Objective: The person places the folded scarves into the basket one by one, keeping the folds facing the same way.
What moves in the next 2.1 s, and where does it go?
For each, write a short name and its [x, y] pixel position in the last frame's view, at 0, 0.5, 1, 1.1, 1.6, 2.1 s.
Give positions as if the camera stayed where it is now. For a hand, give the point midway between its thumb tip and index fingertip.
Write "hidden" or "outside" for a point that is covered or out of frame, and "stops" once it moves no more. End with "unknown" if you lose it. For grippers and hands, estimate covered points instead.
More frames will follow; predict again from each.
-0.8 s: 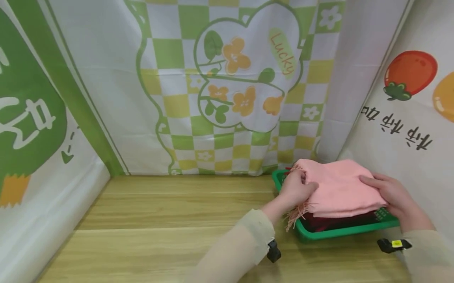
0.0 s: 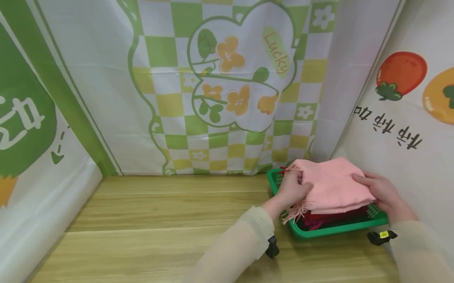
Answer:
folded pink fringed scarf: [331, 185] [327, 189] [324, 190] [325, 190] [323, 190] hidden
left hand: [298, 183] [295, 188] [294, 191] [294, 191] [292, 188] unknown
right hand: [340, 171] [339, 178] [340, 182] stops

